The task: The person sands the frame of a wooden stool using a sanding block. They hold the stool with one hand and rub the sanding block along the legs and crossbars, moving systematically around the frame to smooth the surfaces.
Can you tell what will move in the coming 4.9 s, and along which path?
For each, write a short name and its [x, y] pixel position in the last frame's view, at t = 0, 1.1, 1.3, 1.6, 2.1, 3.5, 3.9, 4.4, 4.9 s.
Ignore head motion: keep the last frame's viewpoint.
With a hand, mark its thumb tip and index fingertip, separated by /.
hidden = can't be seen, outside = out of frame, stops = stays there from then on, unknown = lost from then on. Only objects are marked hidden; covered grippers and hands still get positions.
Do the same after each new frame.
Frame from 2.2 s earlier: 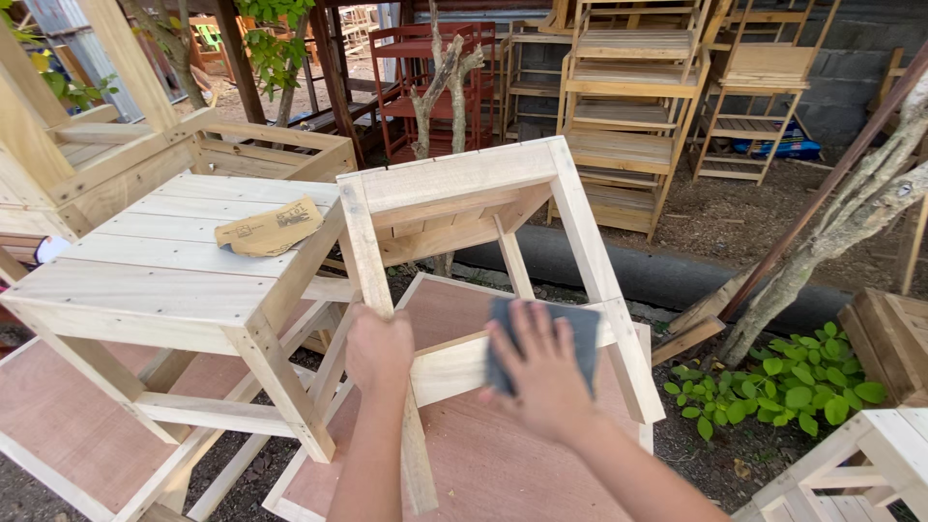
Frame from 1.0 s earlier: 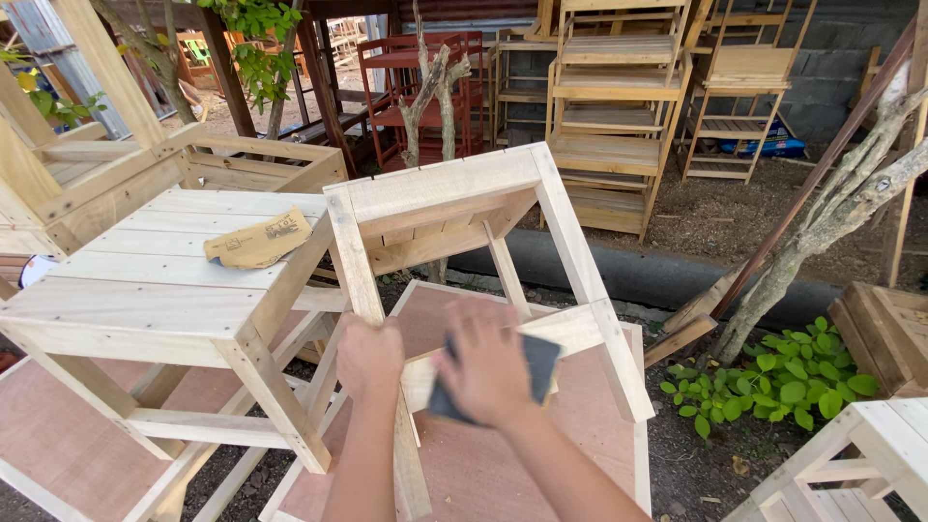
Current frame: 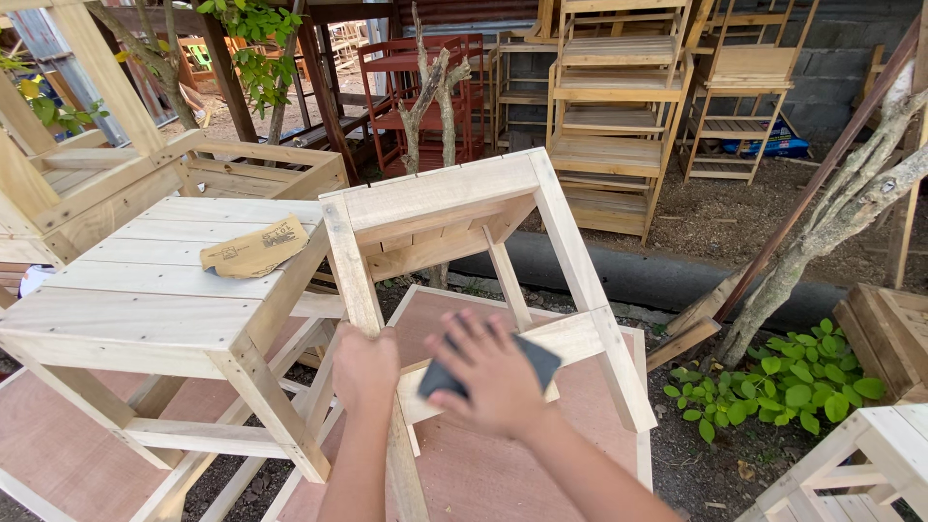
dark grey sanding block: [490, 368] [548, 355] [471, 394] [506, 372] [478, 377] [471, 370] [538, 351] [536, 356] [528, 349]
pale wooden stool: [473, 296] [473, 298] [471, 297] [470, 295] [467, 295] [459, 295] [460, 296] [458, 298] [453, 294]
left hand: [391, 330]/[360, 335] [387, 335]/[363, 341] [385, 330]/[356, 337] [381, 331]/[355, 337] [384, 334]/[354, 341] [378, 332]/[350, 338] [378, 332]/[349, 339] [373, 335]/[342, 341] [370, 333]/[341, 341]
right hand: [440, 384]/[442, 328] [498, 350]/[508, 309] [438, 411]/[439, 352] [471, 367]/[483, 319] [451, 380]/[461, 332] [461, 381]/[454, 339] [527, 343]/[529, 314] [512, 359]/[513, 319] [521, 360]/[527, 319]

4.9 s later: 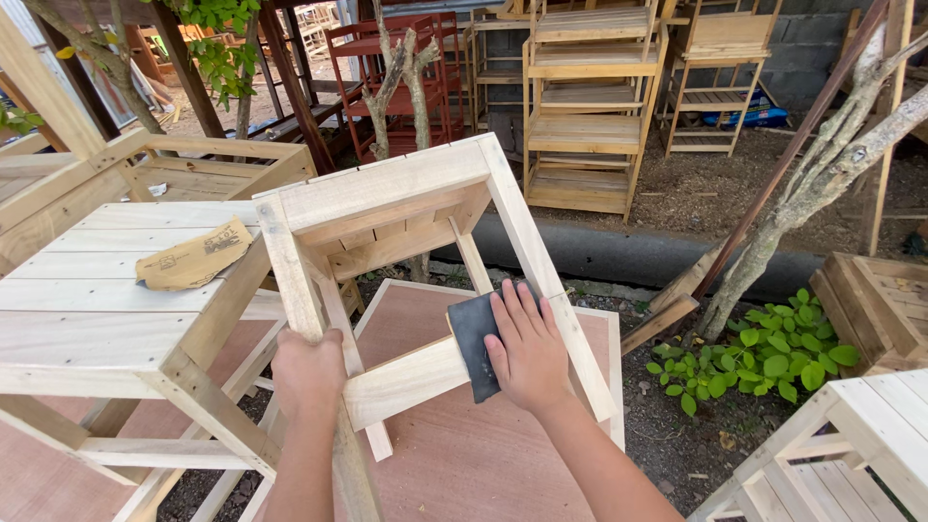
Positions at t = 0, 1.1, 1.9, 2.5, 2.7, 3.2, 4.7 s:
dark grey sanding block: [499, 341] [501, 343] [518, 344] [499, 366] [477, 373] [458, 383] [416, 388]
left hand: [336, 334]/[307, 344] [343, 334]/[314, 345] [346, 342]/[328, 354] [346, 337]/[320, 350] [345, 334]/[317, 349] [345, 334]/[317, 345] [344, 332]/[314, 342]
right hand: [491, 352]/[497, 310] [456, 334]/[483, 288] [485, 340]/[495, 298] [442, 360]/[466, 355] [416, 367]/[434, 331] [426, 372]/[423, 332] [404, 395]/[415, 338]

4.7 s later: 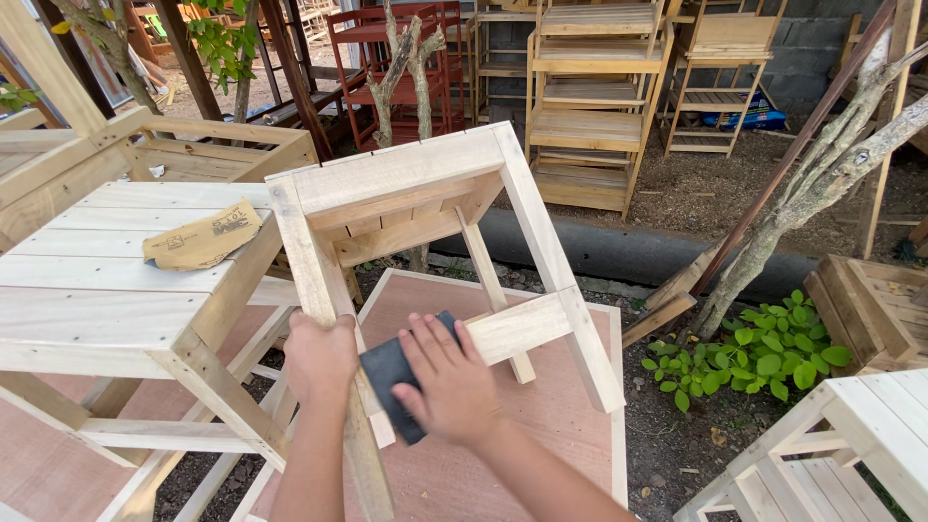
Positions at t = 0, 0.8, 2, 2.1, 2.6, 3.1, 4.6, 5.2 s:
dark grey sanding block: [419, 376] [443, 363] [503, 338] [515, 330] [510, 338] [499, 344] [511, 348] [514, 324]
left hand: [348, 318]/[317, 327] [348, 316]/[319, 323] [350, 303]/[324, 327] [343, 297]/[325, 332] [330, 298]/[339, 330] [331, 299]/[341, 319] [333, 291]/[344, 320] [327, 290]/[333, 307]
right hand: [407, 382]/[419, 326] [425, 354]/[440, 297] [472, 327]/[484, 283] [484, 311]/[500, 269] [480, 308]/[503, 269] [458, 329]/[472, 288] [497, 349]/[464, 310] [548, 314]/[526, 281]

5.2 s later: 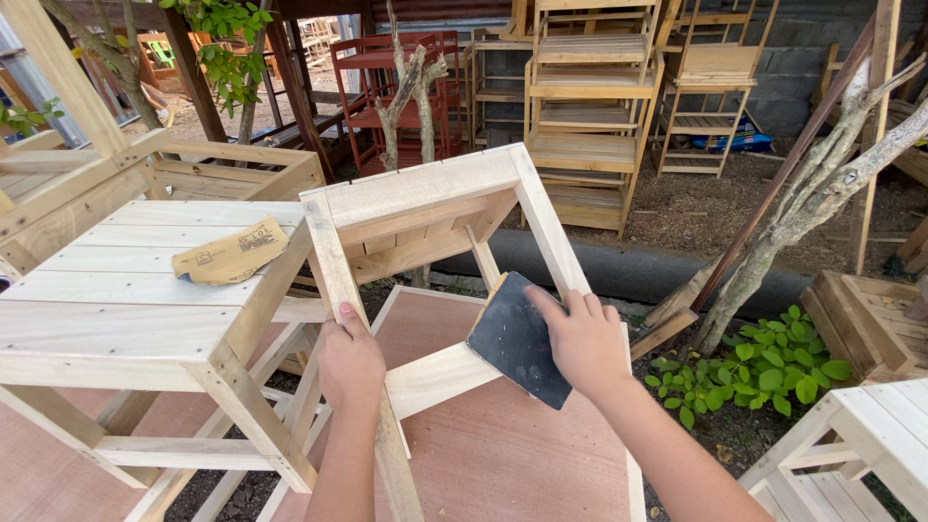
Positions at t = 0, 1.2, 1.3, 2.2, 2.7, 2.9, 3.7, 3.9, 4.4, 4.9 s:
dark grey sanding block: [525, 339] [546, 346] [499, 361] [521, 358] [503, 361] [474, 372] [474, 385] [497, 381] [463, 403] [460, 396]
pale wooden stool: [455, 291] [467, 280] [467, 280] [469, 282] [468, 279] [468, 280] [472, 282] stops
left hand: [344, 306]/[347, 324] [353, 307]/[361, 335] [352, 305]/[360, 334] [356, 306]/[363, 335] [354, 303]/[361, 331] [353, 302]/[358, 327] [359, 309]/[364, 337] stops
right hand: [559, 328]/[536, 296] [495, 367]/[491, 304] [453, 403]/[458, 329] [473, 393]/[466, 325] [460, 398]/[455, 328] [437, 416]/[427, 344] [429, 405]/[429, 353] [456, 395]/[449, 353] [419, 409]/[412, 363] [409, 402]/[410, 366]

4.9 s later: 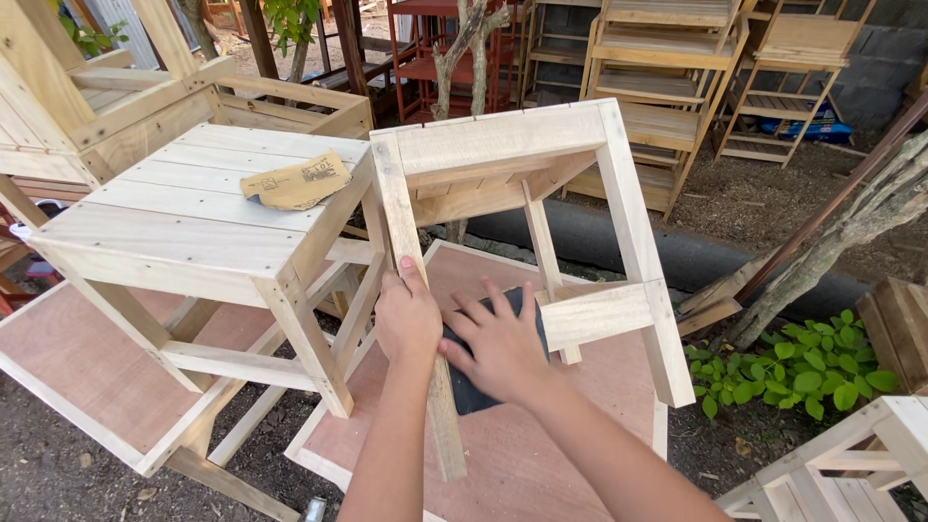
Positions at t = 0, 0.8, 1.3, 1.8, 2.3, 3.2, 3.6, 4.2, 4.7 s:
dark grey sanding block: [494, 349] [498, 324] [522, 298] [509, 324] [493, 313] [493, 317] [496, 327] [495, 320] [495, 316]
pale wooden stool: [522, 241] [511, 231] stops
left hand: [406, 258]/[406, 284] [399, 243]/[397, 265] [400, 236]/[400, 261] [403, 233]/[402, 262] [395, 236]/[393, 257] [398, 234]/[399, 257] stops
right hand: [445, 348]/[449, 315] [552, 365]/[490, 324] [534, 318]/[498, 287] [486, 371]/[454, 309] [455, 362]/[445, 307] [446, 355]/[440, 301] [443, 370]/[439, 307] [439, 363]/[440, 306] [436, 358]/[440, 297]

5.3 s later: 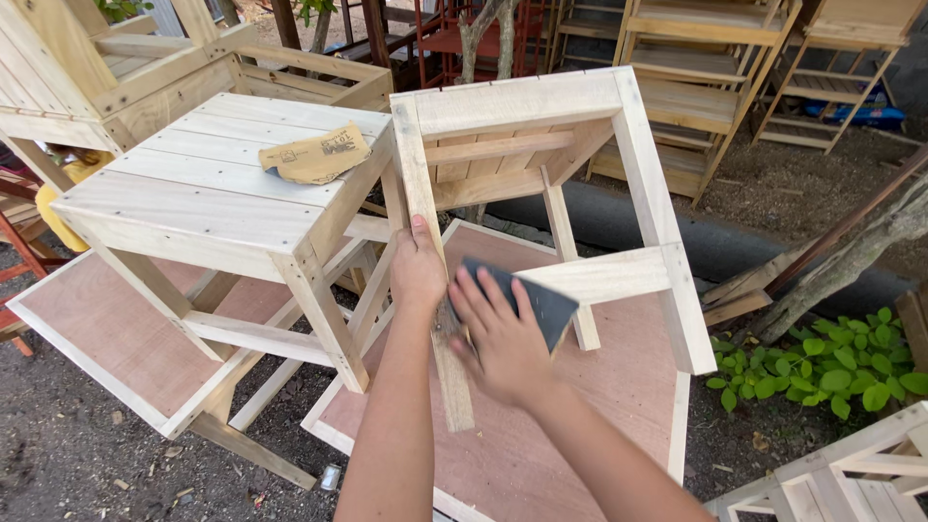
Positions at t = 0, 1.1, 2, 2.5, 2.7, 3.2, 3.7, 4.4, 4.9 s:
dark grey sanding block: [512, 315] [646, 279] [607, 261] [579, 276] [516, 294] [529, 296] [545, 293] [540, 295] [523, 299]
left hand: [414, 209]/[418, 230] [412, 213]/[416, 236] [415, 220]/[418, 242] [416, 226]/[414, 242] [412, 222]/[407, 235] [411, 222]/[406, 234] [410, 225]/[411, 242] [409, 228]/[403, 238] [409, 228]/[408, 246]
right hand: [452, 345]/[456, 285] [580, 258]/[597, 221] [577, 283]/[527, 251] [543, 286]/[511, 279] [517, 313]/[470, 288] [530, 320]/[482, 286] [556, 306]/[506, 275] [539, 315]/[492, 283] [531, 324]/[475, 281]

